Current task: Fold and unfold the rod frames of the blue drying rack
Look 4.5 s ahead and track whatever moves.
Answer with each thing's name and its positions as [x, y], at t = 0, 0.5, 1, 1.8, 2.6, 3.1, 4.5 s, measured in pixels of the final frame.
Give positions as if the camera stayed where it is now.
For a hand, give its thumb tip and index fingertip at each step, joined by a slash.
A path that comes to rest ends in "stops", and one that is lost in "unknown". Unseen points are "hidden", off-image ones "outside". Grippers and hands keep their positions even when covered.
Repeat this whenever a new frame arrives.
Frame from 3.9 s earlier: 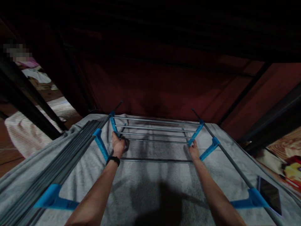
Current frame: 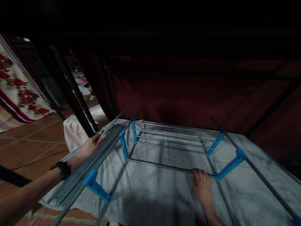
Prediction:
gray metal rod: [103, 132] [139, 124] [165, 133] [162, 175] [171, 179] stops
left hand: [108, 134]/[107, 141] [142, 126]/[139, 126] [166, 136]/[164, 136] [154, 176]/[152, 176] [153, 178]/[156, 177] [152, 176]/[156, 176] [142, 177]/[146, 172]
right hand: [196, 179]/[192, 171] [196, 179]/[191, 169] [197, 179]/[192, 168] [207, 188]/[206, 184] [213, 189]/[213, 188] stops

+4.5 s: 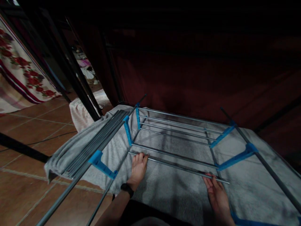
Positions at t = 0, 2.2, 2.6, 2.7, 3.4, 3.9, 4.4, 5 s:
left hand: [144, 160]/[148, 157] [137, 153]/[140, 144] [141, 156]/[146, 153] [143, 157]/[149, 156] [145, 161]/[151, 161] [143, 159]/[148, 156] stops

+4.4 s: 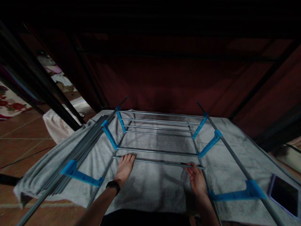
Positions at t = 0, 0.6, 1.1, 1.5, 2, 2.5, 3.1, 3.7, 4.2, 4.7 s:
gray metal rod: [159, 162] [157, 162] [157, 161] [156, 161] [156, 160] [152, 161] [154, 160] [154, 158] [152, 156] [153, 156]
left hand: [130, 161]/[135, 158] [129, 162]/[135, 158] [130, 165]/[138, 158] [130, 164]/[138, 159] [134, 162]/[138, 159] [138, 165]/[140, 161] [150, 165]/[154, 161] [157, 160]/[160, 156] [158, 158]/[161, 154] [158, 157]/[161, 154]
right hand: [194, 165]/[193, 166] [194, 165]/[192, 165] [192, 165]/[193, 165] [193, 164]/[193, 164] [197, 160]/[198, 161] [198, 157]/[199, 162] [193, 155]/[194, 157] [204, 156]/[206, 155] [203, 154]/[207, 149] [203, 155]/[207, 149]

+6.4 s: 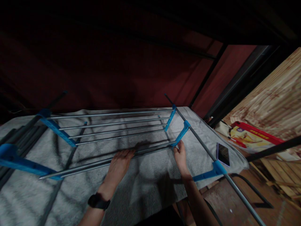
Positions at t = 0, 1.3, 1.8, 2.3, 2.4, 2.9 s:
left hand: [129, 156]/[135, 151] [130, 160]/[136, 153] [131, 161]/[136, 156] [117, 166]/[124, 159] [106, 170]/[113, 161] [42, 192]/[45, 190]
right hand: [175, 148]/[178, 139] [173, 152]/[179, 142] [152, 155]/[148, 150] stops

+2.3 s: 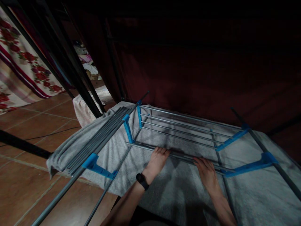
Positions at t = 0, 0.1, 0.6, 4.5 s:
left hand: [165, 155]/[170, 153] [157, 154]/[163, 150] [126, 145]/[127, 145] unknown
right hand: [196, 165]/[192, 159] [197, 165]/[191, 159] [196, 165]/[192, 159] [190, 160]/[190, 158]

